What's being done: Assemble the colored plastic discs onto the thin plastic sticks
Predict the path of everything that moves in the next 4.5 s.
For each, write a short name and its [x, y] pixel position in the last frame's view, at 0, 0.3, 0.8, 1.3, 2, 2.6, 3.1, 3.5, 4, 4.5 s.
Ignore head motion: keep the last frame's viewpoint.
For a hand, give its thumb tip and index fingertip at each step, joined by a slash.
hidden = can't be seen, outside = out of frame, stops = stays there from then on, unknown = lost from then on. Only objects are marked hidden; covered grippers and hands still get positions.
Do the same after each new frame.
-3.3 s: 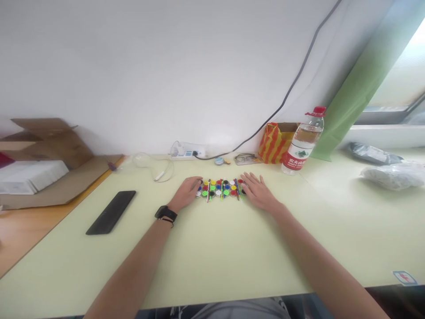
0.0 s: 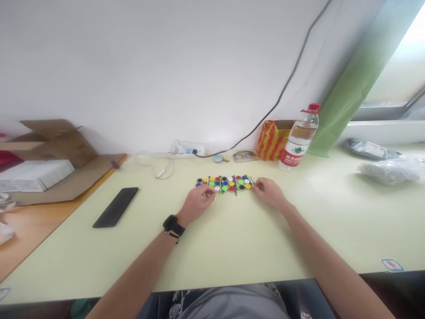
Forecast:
black plastic disc: [242, 187] [242, 187] [242, 187] [242, 187] [241, 187] [241, 187] [244, 185] [225, 208] [225, 207] [226, 204]
thin black plastic stick: [252, 182] [253, 182] [252, 182] [252, 182] [224, 194] [224, 195] [224, 195] [224, 192] [225, 197] [225, 201]
left hand: [213, 194]/[215, 194] [219, 199]/[220, 201] [220, 202]/[223, 203] [218, 200]/[220, 201] [219, 197]/[221, 196] [216, 197]/[214, 205] [215, 195]/[212, 205] [216, 193]/[213, 203] [226, 209]/[226, 201] [227, 206]/[229, 202]
right hand: [255, 187]/[256, 190] [255, 188]/[257, 190] [256, 189]/[257, 191] [256, 187]/[257, 189] [234, 197]/[235, 199] [246, 189]/[241, 188] [247, 187]/[246, 187] [228, 209]/[228, 211] [232, 196]/[234, 197] [231, 202]/[232, 202]

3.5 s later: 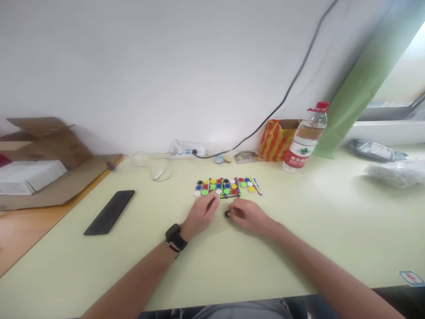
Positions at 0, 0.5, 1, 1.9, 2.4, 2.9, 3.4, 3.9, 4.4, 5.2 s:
thin black plastic stick: [228, 197] [228, 202] [228, 206] stops
left hand: [218, 198]/[215, 208] [229, 215]/[229, 205] [230, 212]/[232, 207] [223, 203]/[227, 198] [209, 194]/[214, 200] [212, 193]/[213, 199] [215, 199]/[215, 201] stops
right hand: [231, 215]/[231, 217] [236, 202]/[237, 202] [235, 208]/[235, 207] [237, 200]/[236, 198] [251, 184]/[257, 199] [259, 182]/[260, 188] [258, 190]/[258, 189] [263, 189]/[258, 185] [261, 187]/[256, 187] [263, 185]/[260, 186]

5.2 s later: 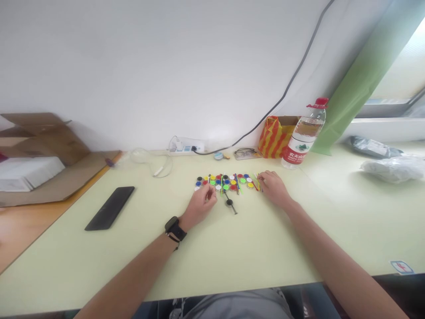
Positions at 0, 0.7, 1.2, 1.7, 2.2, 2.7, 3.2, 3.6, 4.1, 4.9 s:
thin black plastic stick: [230, 202] [230, 202] [230, 202] [230, 202] [230, 202] [228, 201] [262, 199] [279, 186] [284, 190] [284, 190]
yellow plastic disc: [250, 185] [250, 185] [250, 185] [250, 185] [250, 185] [250, 185] [250, 185] [250, 185] [250, 189] [230, 204]
thin yellow plastic stick: [256, 182] [256, 182] [256, 182] [256, 181] [259, 183] [237, 205] [273, 191] [266, 190] [256, 188] [236, 201]
left hand: [213, 195]/[213, 198] [215, 196]/[215, 197] [215, 197]/[215, 198] [214, 196]/[213, 199] [216, 197]/[216, 201] [215, 196]/[216, 197] [217, 198]/[218, 200] [219, 198]/[219, 201] [220, 199]/[220, 200] [234, 213]/[232, 198]
right hand: [261, 181]/[258, 182] [265, 181]/[263, 182] [270, 182]/[269, 183] [259, 180]/[259, 177] [258, 184]/[261, 187] [230, 203]/[227, 204] [269, 200]/[268, 202] [275, 182]/[277, 183] [255, 190]/[252, 190] [234, 206]/[234, 205]

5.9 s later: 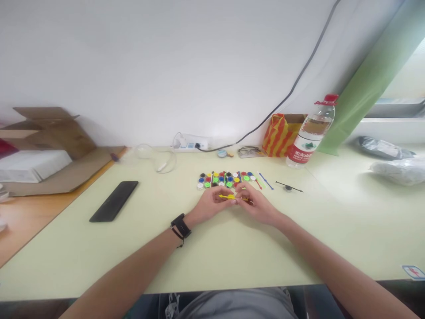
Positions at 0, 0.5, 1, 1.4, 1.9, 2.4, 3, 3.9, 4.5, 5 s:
thin yellow plastic stick: [229, 197] [229, 198] [230, 199] [232, 201] [235, 201] [232, 194] [238, 201] [231, 191] [231, 201] [233, 196]
left hand: [237, 203]/[236, 197] [236, 203]/[236, 196] [236, 203]/[236, 198] [237, 204]/[235, 201] [232, 198]/[233, 192] [231, 194]/[230, 190] [231, 201]/[237, 201] [230, 193]/[229, 189] stops
right hand: [237, 201]/[238, 196] [237, 202]/[240, 199] [240, 200]/[239, 197] [240, 199]/[239, 194] [245, 191]/[241, 191] [243, 190]/[253, 203] [237, 196]/[240, 201] [244, 189]/[256, 209] [235, 199]/[239, 199] [241, 195]/[244, 170]

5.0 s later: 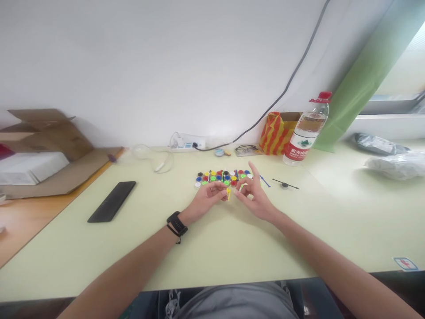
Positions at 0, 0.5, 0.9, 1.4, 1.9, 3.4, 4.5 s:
thin yellow plastic stick: [229, 194] [230, 194] [231, 200] [229, 193] [229, 195] [284, 182] hidden
left hand: [228, 193]/[228, 189] [229, 194]/[229, 191] [229, 194]/[230, 191] [229, 194]/[229, 192] [230, 197]/[231, 193] [232, 198]/[231, 198] [232, 200]/[231, 200]
right hand: [237, 193]/[240, 168] [233, 196]/[238, 196] [234, 197]/[232, 183] [236, 193]/[245, 202] [234, 199]/[232, 199] [286, 190]/[292, 196] [258, 180]/[262, 181]

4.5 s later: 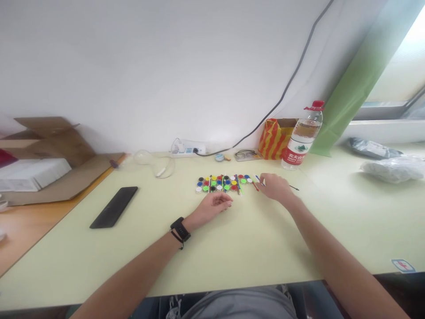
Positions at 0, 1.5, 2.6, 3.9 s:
green plastic disc: [243, 181] [243, 181] [244, 184] [237, 208]
thin green plastic stick: hidden [253, 181] [251, 184] [243, 200]
left hand: [233, 204]/[232, 204] [235, 206]/[234, 206] [230, 201]/[228, 207] [238, 215]/[237, 202]
right hand: [258, 184]/[262, 185] [260, 188]/[261, 189] [263, 185]/[263, 187] [251, 195]/[248, 197]

